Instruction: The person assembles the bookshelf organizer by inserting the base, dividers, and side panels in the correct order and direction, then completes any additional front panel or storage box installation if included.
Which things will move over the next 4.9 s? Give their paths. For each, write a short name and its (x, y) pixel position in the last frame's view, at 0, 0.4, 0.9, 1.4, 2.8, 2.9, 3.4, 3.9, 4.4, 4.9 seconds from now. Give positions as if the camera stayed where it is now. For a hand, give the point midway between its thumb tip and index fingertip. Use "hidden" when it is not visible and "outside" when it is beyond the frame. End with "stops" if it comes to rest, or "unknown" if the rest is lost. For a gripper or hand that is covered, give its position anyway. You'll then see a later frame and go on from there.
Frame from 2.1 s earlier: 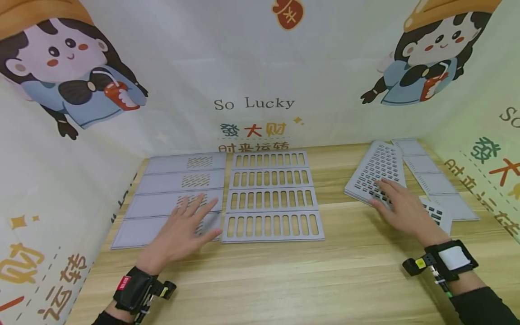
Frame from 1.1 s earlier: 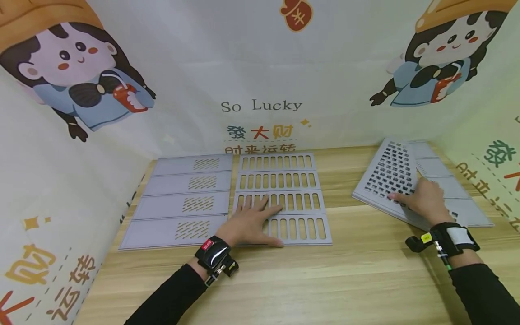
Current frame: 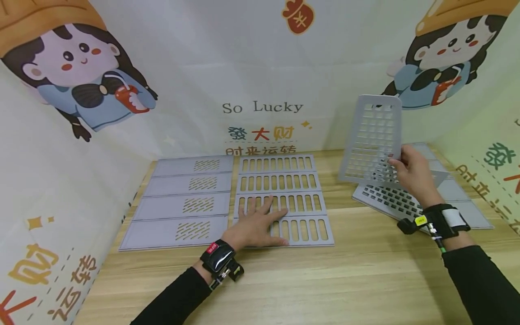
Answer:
gray L-shaped perforated divider: (375, 149) (362, 146) (353, 140) (346, 137) (336, 130) stops
right hand: (375, 157) (364, 154) (355, 148) (351, 148) (340, 135) (341, 136) (339, 134) (339, 132) (337, 131) (335, 130)

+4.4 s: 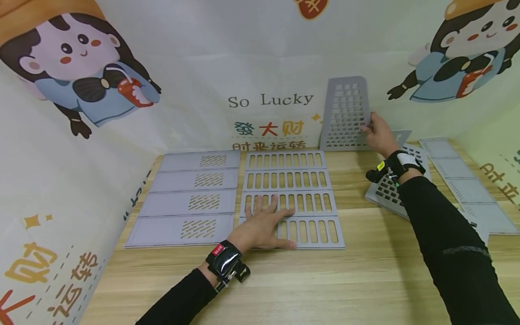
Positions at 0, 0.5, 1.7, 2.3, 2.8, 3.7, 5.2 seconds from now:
gray L-shaped perforated divider: (346, 123) (346, 122) (345, 122) (338, 122) (339, 124) (339, 123) (330, 122)
right hand: (349, 126) (348, 124) (362, 132) (353, 135) (364, 135) (373, 136) (367, 135)

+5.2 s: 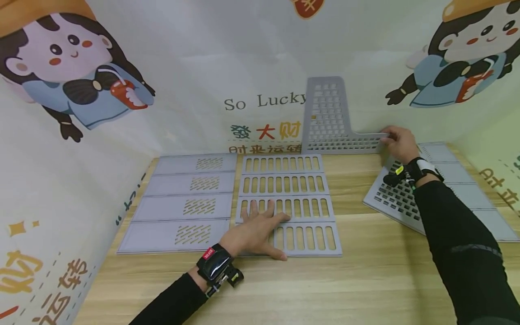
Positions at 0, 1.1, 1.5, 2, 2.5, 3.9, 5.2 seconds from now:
gray L-shaped perforated divider: (328, 125) (298, 126) (296, 126) (286, 125) (286, 125) (274, 125) (263, 125)
right hand: (366, 138) (335, 140) (333, 139) (325, 139) (328, 138) (320, 138) (313, 140)

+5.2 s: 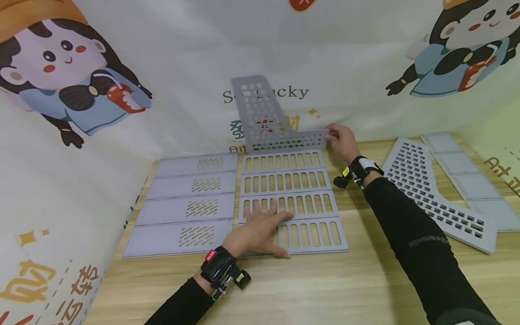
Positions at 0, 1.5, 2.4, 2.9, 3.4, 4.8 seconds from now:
gray L-shaped perforated divider: (410, 178) (410, 178) (410, 178) (410, 181) (412, 173) (352, 134)
right hand: (314, 136) (307, 138) (376, 165) (411, 199) (415, 185) (353, 142)

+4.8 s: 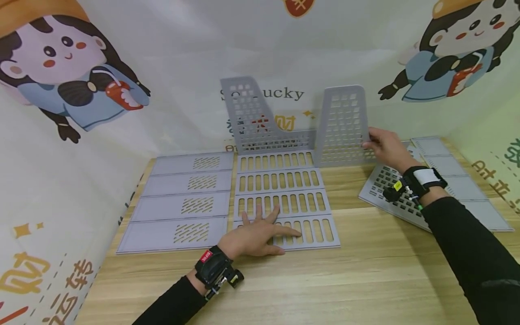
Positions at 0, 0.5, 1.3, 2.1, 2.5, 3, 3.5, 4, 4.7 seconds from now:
gray L-shaped perforated divider: (344, 135) (345, 136) (311, 137) (253, 141) stops
gray L-shaped perforated divider: (387, 186) (387, 186) (387, 186) (387, 186) (387, 186) (405, 182) (397, 168) (371, 150) (353, 155)
right hand: (347, 143) (348, 143) (324, 148) (270, 152) (341, 154) (397, 186) (389, 171) (365, 157) (351, 161)

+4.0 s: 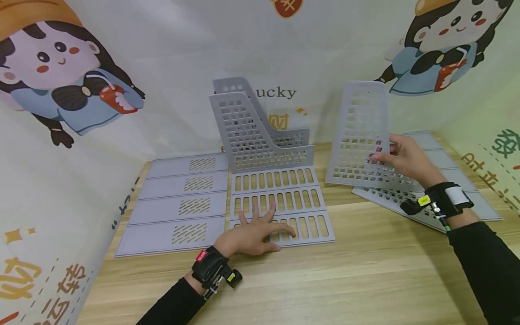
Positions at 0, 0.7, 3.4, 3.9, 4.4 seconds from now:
gray L-shaped perforated divider: (360, 144) (343, 150) (246, 155) stops
gray L-shaped perforated divider: (388, 196) (388, 196) (393, 179) (391, 172) (380, 145)
right hand: (358, 154) (344, 158) (407, 202) (399, 195) (392, 172)

